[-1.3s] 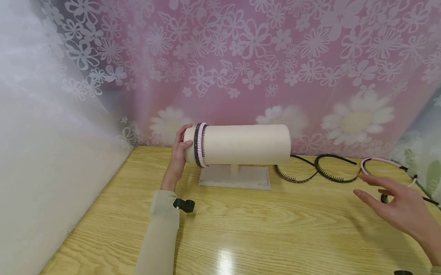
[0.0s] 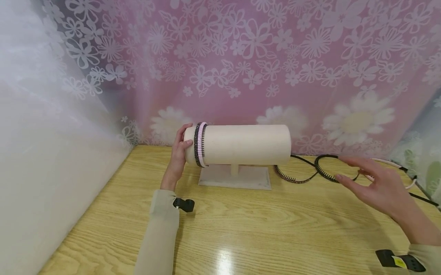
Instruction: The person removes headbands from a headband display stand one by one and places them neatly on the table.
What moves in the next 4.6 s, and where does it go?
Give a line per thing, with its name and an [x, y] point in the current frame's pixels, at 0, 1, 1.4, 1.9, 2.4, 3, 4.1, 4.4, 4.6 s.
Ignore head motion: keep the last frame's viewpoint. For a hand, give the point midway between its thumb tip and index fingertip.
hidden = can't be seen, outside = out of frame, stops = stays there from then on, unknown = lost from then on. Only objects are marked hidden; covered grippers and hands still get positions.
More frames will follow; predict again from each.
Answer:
right hand: [341, 168] [318, 152] [307, 148] [291, 146] [277, 142] [263, 138] [228, 136] [221, 135] [217, 135]

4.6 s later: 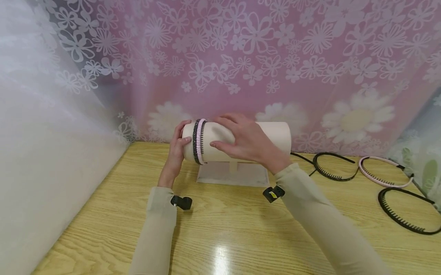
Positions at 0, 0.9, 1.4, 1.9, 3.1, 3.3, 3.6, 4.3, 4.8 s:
pink headband with black teeth: [199, 141] [199, 140] [199, 139] [201, 140] [215, 140] [218, 140] [224, 141] [234, 140] [240, 141]
right hand: [217, 132] [206, 133] [204, 135] [206, 133] [218, 134] [223, 135] [229, 135] [238, 135] [244, 135]

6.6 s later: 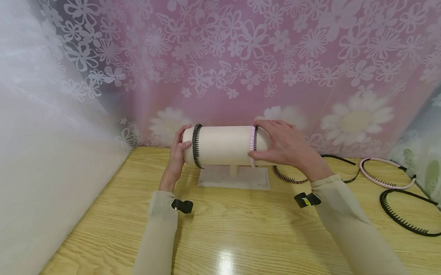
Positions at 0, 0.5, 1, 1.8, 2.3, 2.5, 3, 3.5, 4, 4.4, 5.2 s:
pink headband with black teeth: [253, 144] [256, 144] [260, 144] [265, 143] [269, 144] [270, 143] [273, 143] [275, 143] [276, 143] [282, 142] [286, 141]
right hand: [256, 138] [259, 139] [263, 140] [268, 141] [272, 140] [273, 140] [275, 138] [276, 139] [276, 139] [281, 138] [289, 140]

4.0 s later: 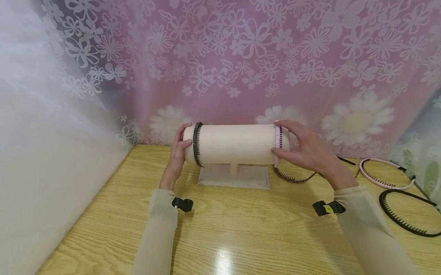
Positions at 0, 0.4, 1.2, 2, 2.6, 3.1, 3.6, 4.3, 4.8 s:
pink headband with black teeth: [278, 142] [283, 141] [288, 140] [291, 139] [298, 142] [305, 151] [311, 160] [318, 175] [324, 185]
right hand: [278, 138] [282, 138] [290, 140] [294, 141] [301, 148] [308, 157] [316, 168] [322, 183] [326, 193]

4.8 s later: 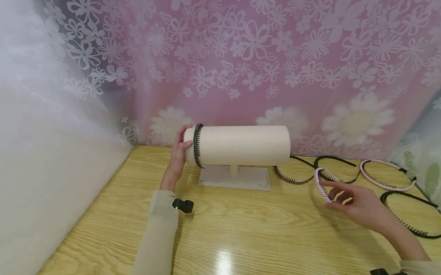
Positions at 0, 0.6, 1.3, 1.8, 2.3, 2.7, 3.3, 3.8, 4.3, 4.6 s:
pink headband with black teeth: [325, 186] [331, 195] [335, 202] [341, 203] [343, 203] [343, 203] [339, 205] stops
right hand: [326, 194] [332, 203] [334, 212] [340, 215] [342, 215] [343, 213] [341, 199] [339, 186] [331, 174] [322, 166]

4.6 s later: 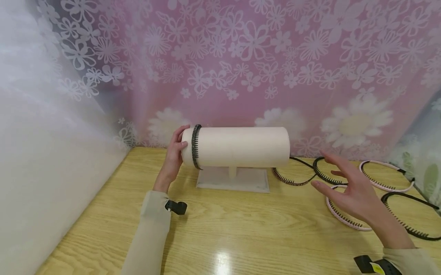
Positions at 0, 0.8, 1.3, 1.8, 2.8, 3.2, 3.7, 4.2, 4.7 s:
right hand: [321, 168] [301, 155] [291, 151] [279, 145] [258, 139] [247, 137] [235, 135] [224, 135] [216, 135]

